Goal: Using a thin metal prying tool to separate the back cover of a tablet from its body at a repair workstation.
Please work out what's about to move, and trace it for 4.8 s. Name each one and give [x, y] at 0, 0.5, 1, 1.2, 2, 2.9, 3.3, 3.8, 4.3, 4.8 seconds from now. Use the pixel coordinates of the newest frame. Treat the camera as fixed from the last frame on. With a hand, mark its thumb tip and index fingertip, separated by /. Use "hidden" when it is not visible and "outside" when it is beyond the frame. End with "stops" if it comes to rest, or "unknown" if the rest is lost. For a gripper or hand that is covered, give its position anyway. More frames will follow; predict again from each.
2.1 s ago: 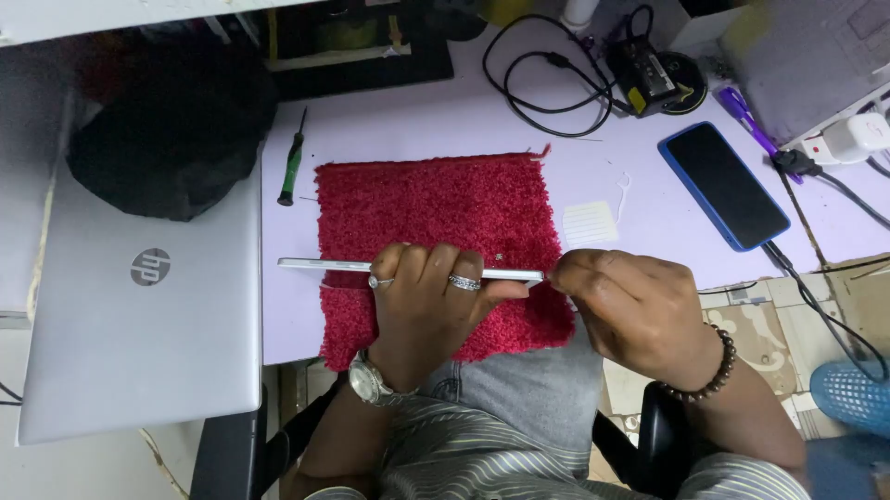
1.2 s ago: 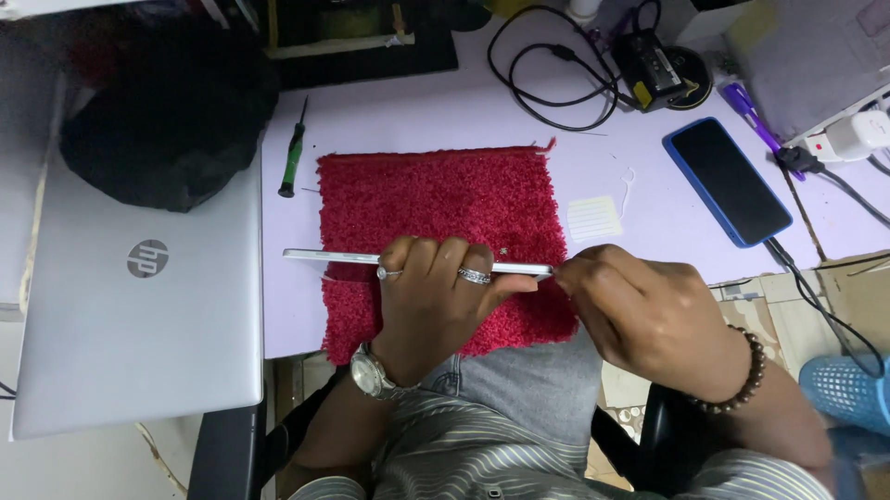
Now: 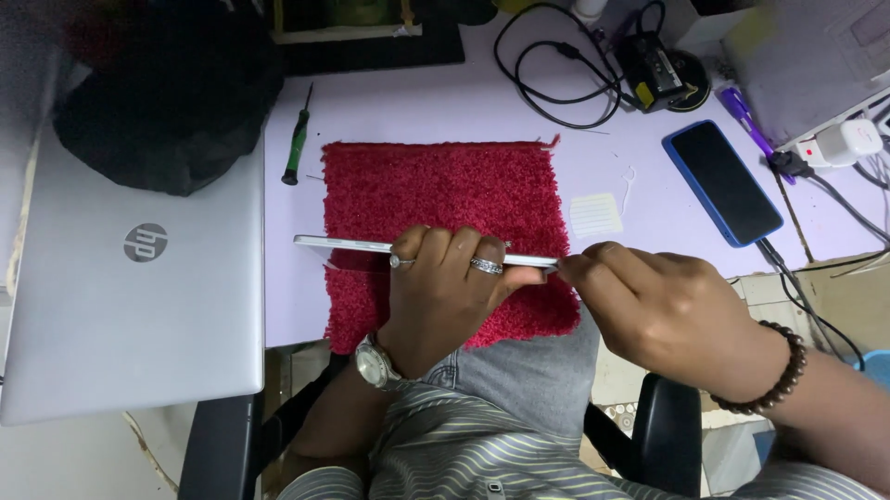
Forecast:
white tablet with black screen: [426, 254] [425, 256] [424, 258] [424, 259] [427, 254] [431, 259] [430, 266] [439, 255] [426, 196] [465, 220]
thin metal prying blade: [559, 264] [555, 265] hidden hidden hidden [485, 200] stops
small black plastic pick: hidden hidden hidden hidden hidden hidden [299, 229] [461, 223] hidden hidden
left hand: [542, 283]/[490, 252] [541, 282]/[491, 255] [543, 285]/[494, 245] [537, 285]/[494, 225] [485, 267]/[448, 235] [463, 271]/[449, 248] [455, 270]/[453, 263] [453, 272]/[420, 255] [322, 280]/[307, 215] [368, 278]/[347, 219]
right hand: [598, 267]/[570, 268] [582, 265]/[578, 271] [591, 266]/[571, 264] [587, 269]/[563, 262] [542, 204]/[529, 189] outside [406, 231]/[404, 216] [491, 224]/[523, 238] [466, 112]/[472, 112] [443, 176]/[447, 187]

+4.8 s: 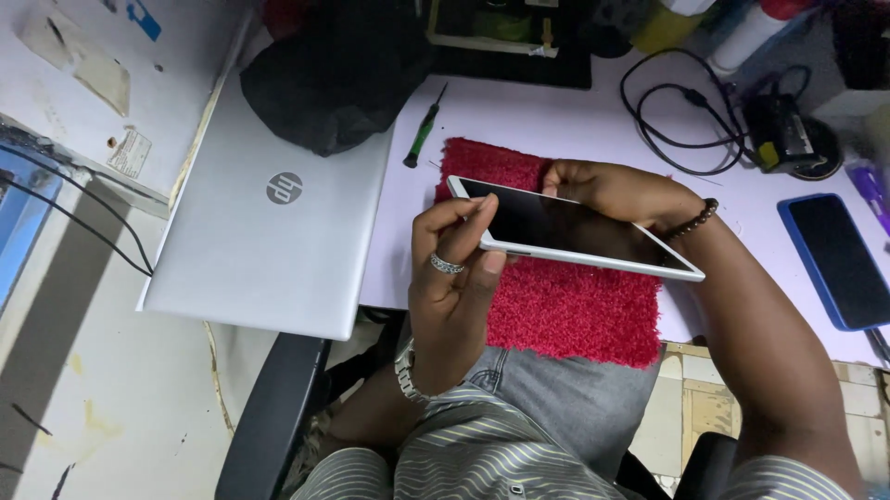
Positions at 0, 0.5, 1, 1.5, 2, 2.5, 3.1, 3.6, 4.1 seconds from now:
white tablet with black screen: [573, 232] [548, 210] [551, 278] [529, 273] [530, 272] [530, 253] [537, 255] stops
thin metal prying blade: [584, 221] [584, 221] [584, 221] [584, 221] [577, 222] [596, 235] [632, 260] [623, 261] [623, 266]
small black plastic pick: hidden hidden [631, 233] [705, 171] [706, 184] stops
left hand: [494, 256]/[488, 201] [476, 249]/[431, 182] [555, 287]/[547, 244] [569, 318]/[548, 273] [566, 303]/[551, 273] [566, 277]/[553, 245] [564, 273]/[556, 246] [566, 276]/[557, 246] [565, 279]/[558, 254]
right hand: [548, 190]/[549, 200] [621, 140]/[639, 130] [631, 238]/[648, 228] [692, 183]/[702, 166] [581, 231]/[588, 222] [699, 219]/[663, 197] [658, 272]/[637, 254] [646, 273]/[632, 259] [648, 269]/[624, 262]

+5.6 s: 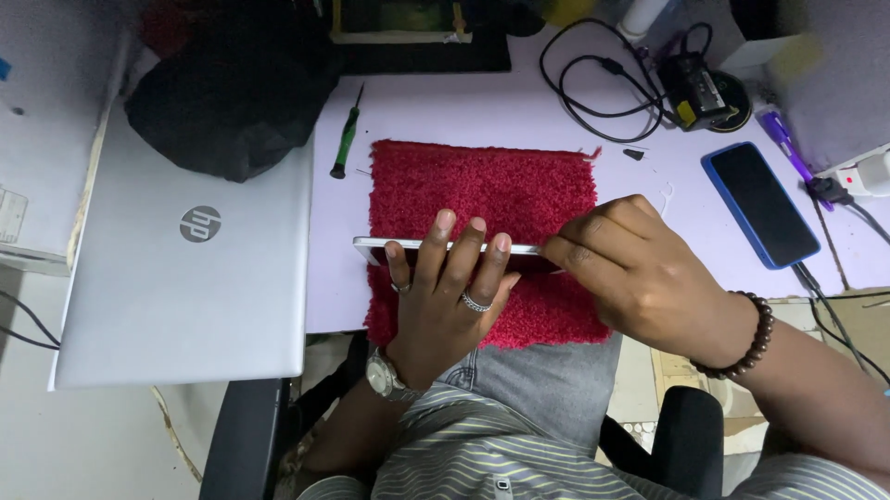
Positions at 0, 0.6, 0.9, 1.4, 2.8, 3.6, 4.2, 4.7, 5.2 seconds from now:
white tablet with black screen: [481, 254] [485, 257] [481, 255] [477, 258] [473, 265] [460, 267] [452, 266] [460, 265] [460, 268]
thin metal prying blade: hidden hidden [532, 249] hidden [441, 256] hidden hidden hidden hidden
left hand: [517, 267]/[504, 240] [451, 261]/[427, 221] [409, 247]/[408, 227] [409, 251]/[406, 230] [410, 261]/[407, 239] [419, 258]/[355, 225] [414, 254]/[359, 227] [417, 252]/[362, 225] [413, 258]/[360, 223]
right hand: [572, 251]/[544, 247] [569, 252]/[542, 243] [570, 250]/[534, 245] [553, 241]/[517, 243] [472, 265]/[449, 255] [415, 256]/[400, 252] [436, 261]/[400, 239] [455, 249]/[426, 248] [456, 257]/[407, 241]

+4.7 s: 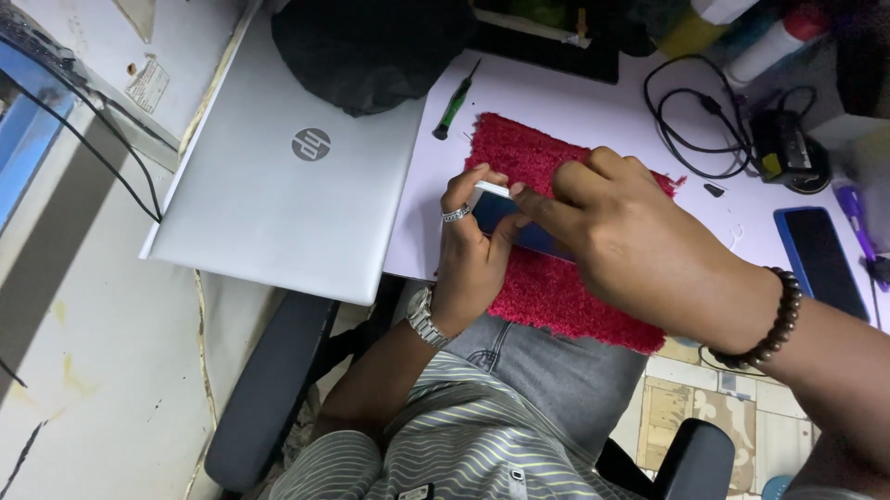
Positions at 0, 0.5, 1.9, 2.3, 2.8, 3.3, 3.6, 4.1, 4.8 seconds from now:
right hand: [568, 215]/[540, 208] [570, 222]/[527, 196] [550, 202]/[538, 200] [558, 200]/[533, 195] [533, 197]/[525, 198] [527, 195]/[514, 192] [521, 198]/[511, 194] [520, 198]/[516, 199] [498, 189]/[501, 186]

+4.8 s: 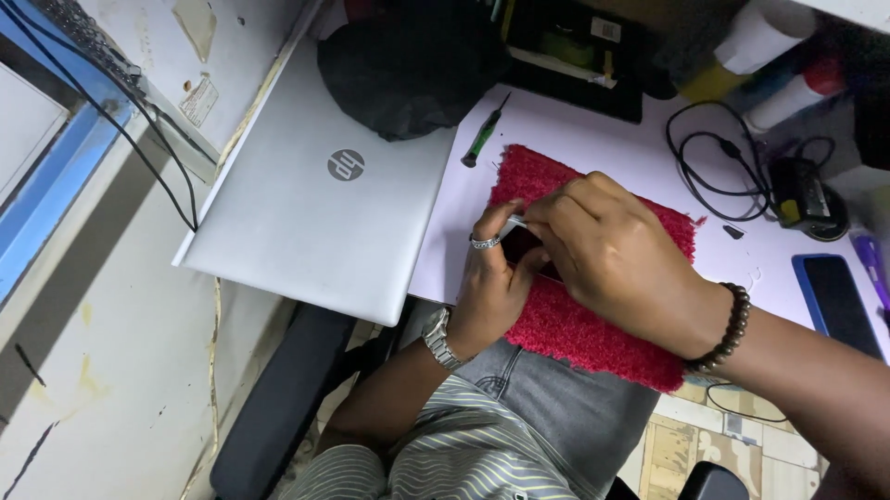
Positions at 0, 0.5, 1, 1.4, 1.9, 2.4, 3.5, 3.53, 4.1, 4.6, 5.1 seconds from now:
white tablet with black screen: [588, 262] [587, 264] [594, 270] [613, 270] [604, 266] [661, 324] [616, 241] [619, 253] [605, 298] [593, 303] [598, 304]
thin metal prying blade: hidden hidden hidden hidden hidden hidden hidden hidden [726, 355] [690, 363] [688, 359]
left hand: [541, 250]/[516, 204] [545, 253]/[510, 205] [543, 253]/[514, 210] [553, 250]/[508, 193] [643, 293]/[658, 247] [650, 321]/[646, 286] [593, 275]/[535, 149] [596, 276]/[533, 138] [573, 330]/[553, 328] [554, 330]/[553, 332] [561, 343]/[557, 334]
right hand: [532, 224]/[535, 222] [539, 226]/[521, 220] [566, 218]/[566, 222] [805, 249]/[811, 250] [758, 259]/[753, 255] [771, 307]/[741, 337] [614, 336]/[592, 341] [620, 357]/[593, 352] [756, 352]/[744, 361] [714, 373]/[700, 366] [708, 361]/[697, 362]

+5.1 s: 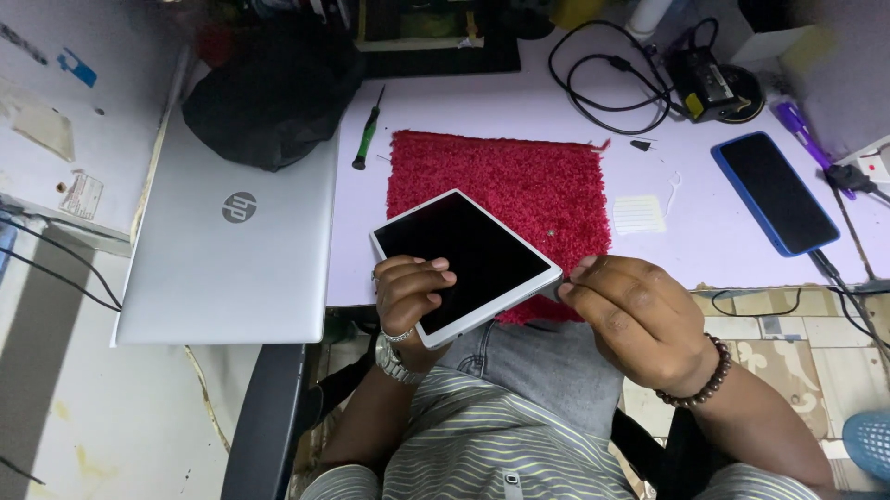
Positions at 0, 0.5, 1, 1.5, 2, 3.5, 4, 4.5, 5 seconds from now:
thin metal prying blade: [552, 292] [547, 297] [537, 297] [541, 295] [539, 293] [541, 295] [537, 303] [531, 305] [527, 307]
left hand: [434, 313]/[438, 304] [435, 310]/[440, 304] [441, 303]/[445, 300] [437, 304]/[447, 298] [432, 311]/[447, 297] [439, 304]/[453, 299] [437, 296]/[453, 300] [431, 308]/[449, 302] [433, 313]/[450, 303]
right hand: [568, 288]/[562, 292] [566, 298]/[556, 298] [561, 299]/[548, 308] [572, 311]/[551, 302] [566, 305]/[546, 297] [568, 284]/[541, 295] [558, 301]/[543, 307] [539, 307]/[524, 318] [542, 299]/[523, 317]

